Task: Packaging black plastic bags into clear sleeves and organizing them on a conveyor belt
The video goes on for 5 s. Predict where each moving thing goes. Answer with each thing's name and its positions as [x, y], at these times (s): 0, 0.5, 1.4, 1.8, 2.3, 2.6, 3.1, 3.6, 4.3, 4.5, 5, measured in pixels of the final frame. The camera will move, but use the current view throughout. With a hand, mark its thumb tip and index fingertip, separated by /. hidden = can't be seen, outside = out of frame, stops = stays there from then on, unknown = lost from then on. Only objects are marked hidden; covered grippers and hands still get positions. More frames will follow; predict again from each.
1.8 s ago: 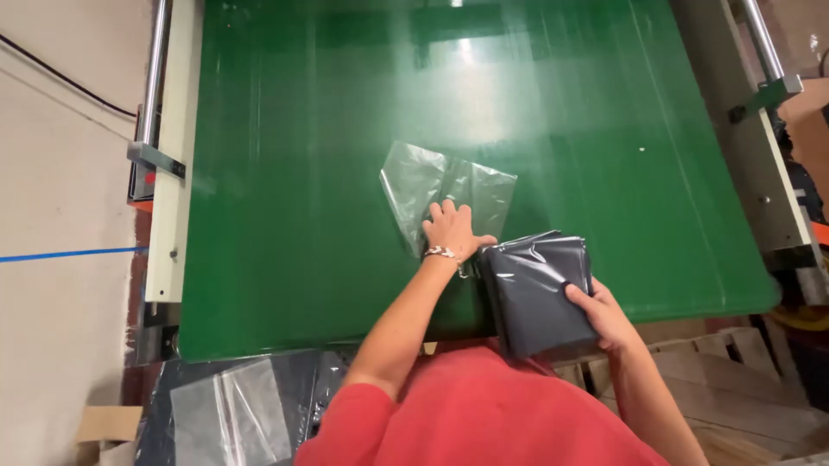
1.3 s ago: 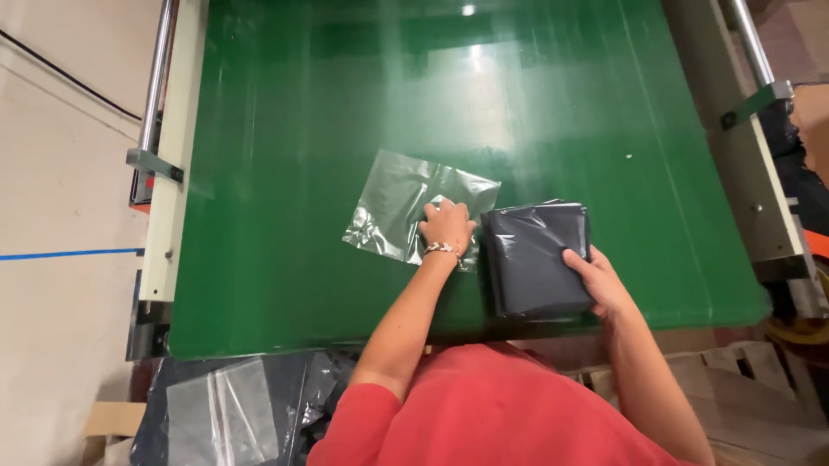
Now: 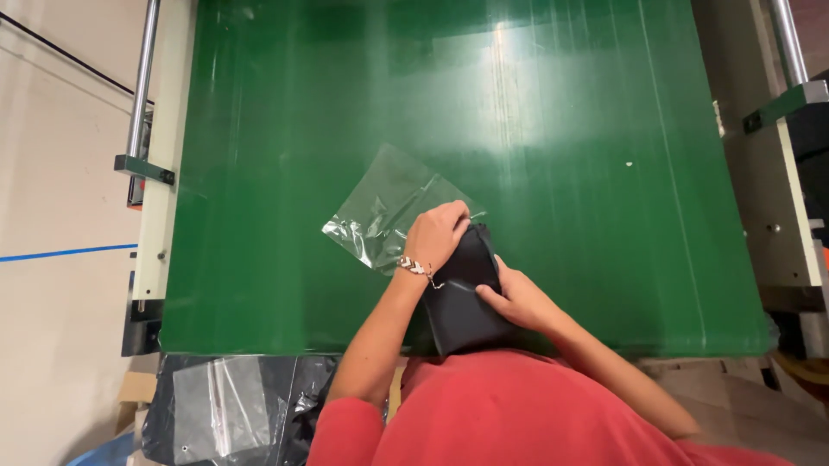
folded bundle of black plastic bags: [466, 293] [465, 264] [466, 251] [470, 251] [495, 291] [470, 288] [298, 270] [448, 242] [467, 244] [464, 249] [363, 274]
clear plastic sleeve: [395, 211] [450, 191] [444, 185] [443, 186] [467, 267] [419, 313] [261, 306] [433, 257] [455, 258] [454, 262] [304, 301]
small white paper label: hidden hidden hidden hidden hidden [206, 350] [206, 350] [202, 346] [217, 340] [196, 356] [256, 364]
left hand: [467, 220]/[463, 220] [497, 248]/[500, 243] [470, 243]/[458, 233] [416, 247]/[419, 253] [434, 329]/[428, 339] [390, 338]/[391, 356] [240, 404]/[252, 424] [212, 348]/[203, 351] [216, 348]/[216, 347] [198, 364]/[199, 363] [265, 355]/[255, 358]
right hand: [476, 288]/[482, 262] [483, 264]/[493, 252] [485, 237]/[496, 219] [498, 223]/[499, 230] [536, 296]/[547, 309] [508, 278]/[534, 297] [400, 240]/[404, 244] [480, 268]/[488, 268] [504, 272]/[503, 262] [517, 255]/[520, 259] [292, 367]/[290, 346]

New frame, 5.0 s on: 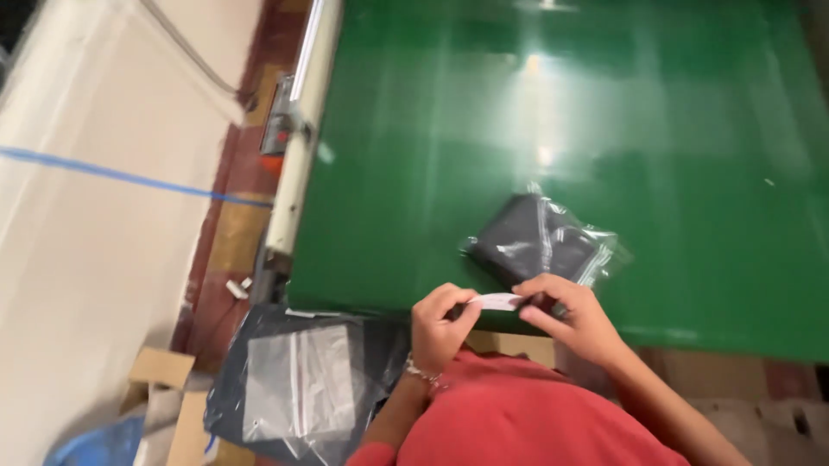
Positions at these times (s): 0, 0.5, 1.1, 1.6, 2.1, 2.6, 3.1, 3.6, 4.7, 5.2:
folded bundle of black plastic bags: [534, 243] [534, 243] [534, 243] [525, 239] [533, 244] [577, 251] outside outside outside hidden
clear plastic sleeve: [544, 246] [575, 253] [579, 246] [558, 236] [562, 242] [624, 258] outside outside outside hidden
small white paper label: [495, 302] [635, 300] [625, 298] [531, 254] [535, 252] [589, 286] outside outside hidden hidden
left hand: [480, 300]/[476, 301] [618, 313]/[587, 295] [600, 278]/[593, 280] [601, 282]/[597, 281] [592, 250]/[593, 212] [664, 254]/[652, 254] outside outside outside outside
right hand: [521, 313]/[516, 292] [652, 312]/[650, 306] [635, 309]/[633, 300] [554, 252]/[550, 237] [578, 290]/[557, 283] [603, 302]/[655, 290] outside outside outside unknown

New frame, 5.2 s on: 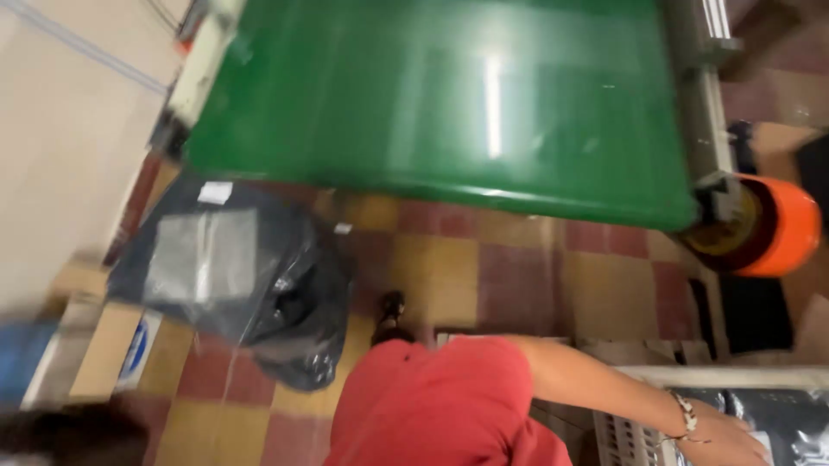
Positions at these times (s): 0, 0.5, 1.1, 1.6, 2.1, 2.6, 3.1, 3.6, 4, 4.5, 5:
stack of clear plastic sleeves: [203, 256] [203, 256] [203, 256] [213, 257] [222, 256] [228, 256] [225, 256] [219, 259] [222, 257] [219, 253] [227, 254]
left hand: outside [324, 276]/[324, 275] [171, 296]/[133, 297] [161, 298]/[155, 299] [163, 293]/[153, 297] [165, 293]/[158, 293] [165, 297]/[159, 295] [153, 302]/[152, 290] [155, 298]/[143, 290] [148, 289]/[137, 295] [154, 294]/[141, 293]

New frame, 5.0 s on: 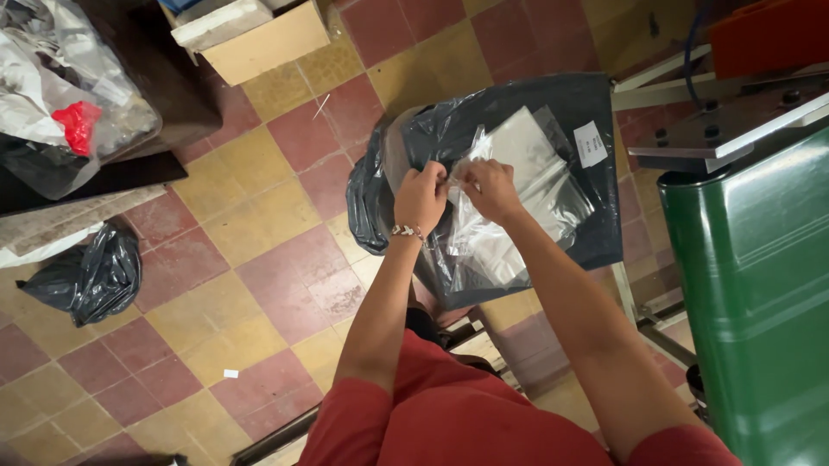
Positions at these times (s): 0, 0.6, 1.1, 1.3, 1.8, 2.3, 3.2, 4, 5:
right hand: [462, 186]/[466, 180] [459, 187]/[463, 183] [462, 187]/[463, 182] [463, 190]/[463, 181] [454, 195]/[461, 189] [454, 199]/[465, 190] [454, 203]/[458, 187] [463, 195]/[467, 195] [458, 195]/[456, 193]

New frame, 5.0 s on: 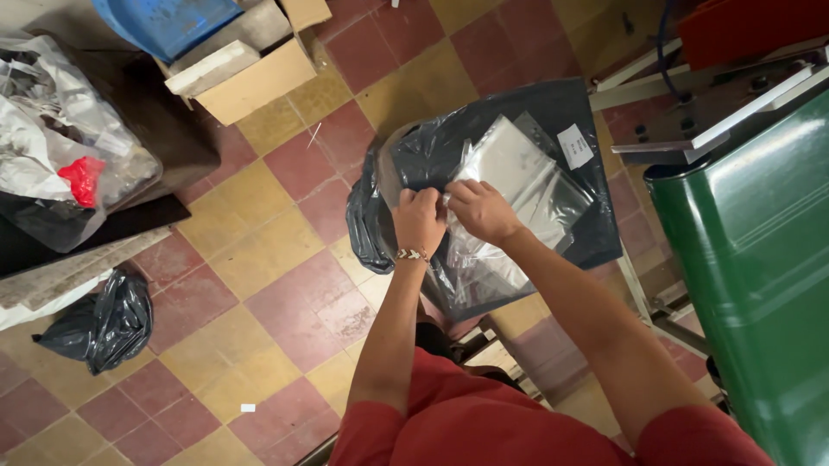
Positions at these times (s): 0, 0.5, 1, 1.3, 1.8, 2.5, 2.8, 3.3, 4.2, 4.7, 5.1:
stack of clear plastic sleeves: [513, 205] [510, 205] [512, 203] [512, 202] [517, 202] [519, 200] [518, 199] [505, 198] [494, 210] [508, 196] [508, 196]
left hand: [441, 209]/[435, 206] [442, 210]/[439, 204] [443, 209]/[442, 200] [442, 211]/[440, 204] [439, 205]/[440, 201] [440, 206]/[440, 198] [443, 204]/[441, 198] [506, 265]/[502, 257] [495, 212]/[475, 180] [728, 346]/[740, 323] outside
right hand: [450, 208]/[448, 205] [451, 208]/[450, 202] [435, 231]/[445, 202] [443, 208]/[449, 201] [446, 211]/[451, 201] [446, 212]/[452, 200] [448, 207]/[454, 203] [451, 194]/[458, 187] [539, 317]/[546, 305] outside outside

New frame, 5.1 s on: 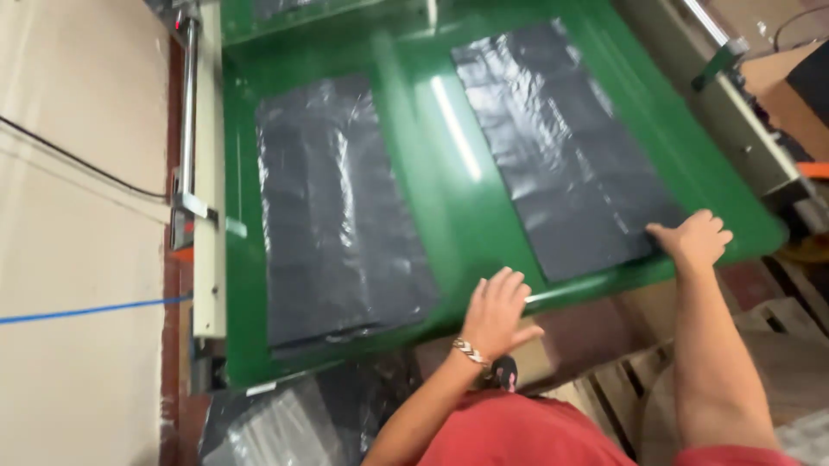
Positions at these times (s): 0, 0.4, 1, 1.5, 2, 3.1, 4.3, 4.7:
stack of long black plastic bags: [560, 149] [570, 137] [595, 175] [549, 161] [547, 156] [556, 149] stops
left hand: [541, 332]/[525, 290] [604, 297]/[585, 255] [545, 256]/[540, 248] [484, 115]/[477, 122] [496, 113]/[494, 105] [486, 129]/[477, 129] [487, 129]/[488, 128] [486, 133]/[483, 132]
right hand: [645, 225]/[701, 222] [643, 212]/[658, 205] [688, 247]/[678, 222] [590, 107]/[596, 103] [589, 108]/[609, 80] [495, 134]/[498, 127] [503, 116]/[507, 113] [501, 118]/[505, 114]

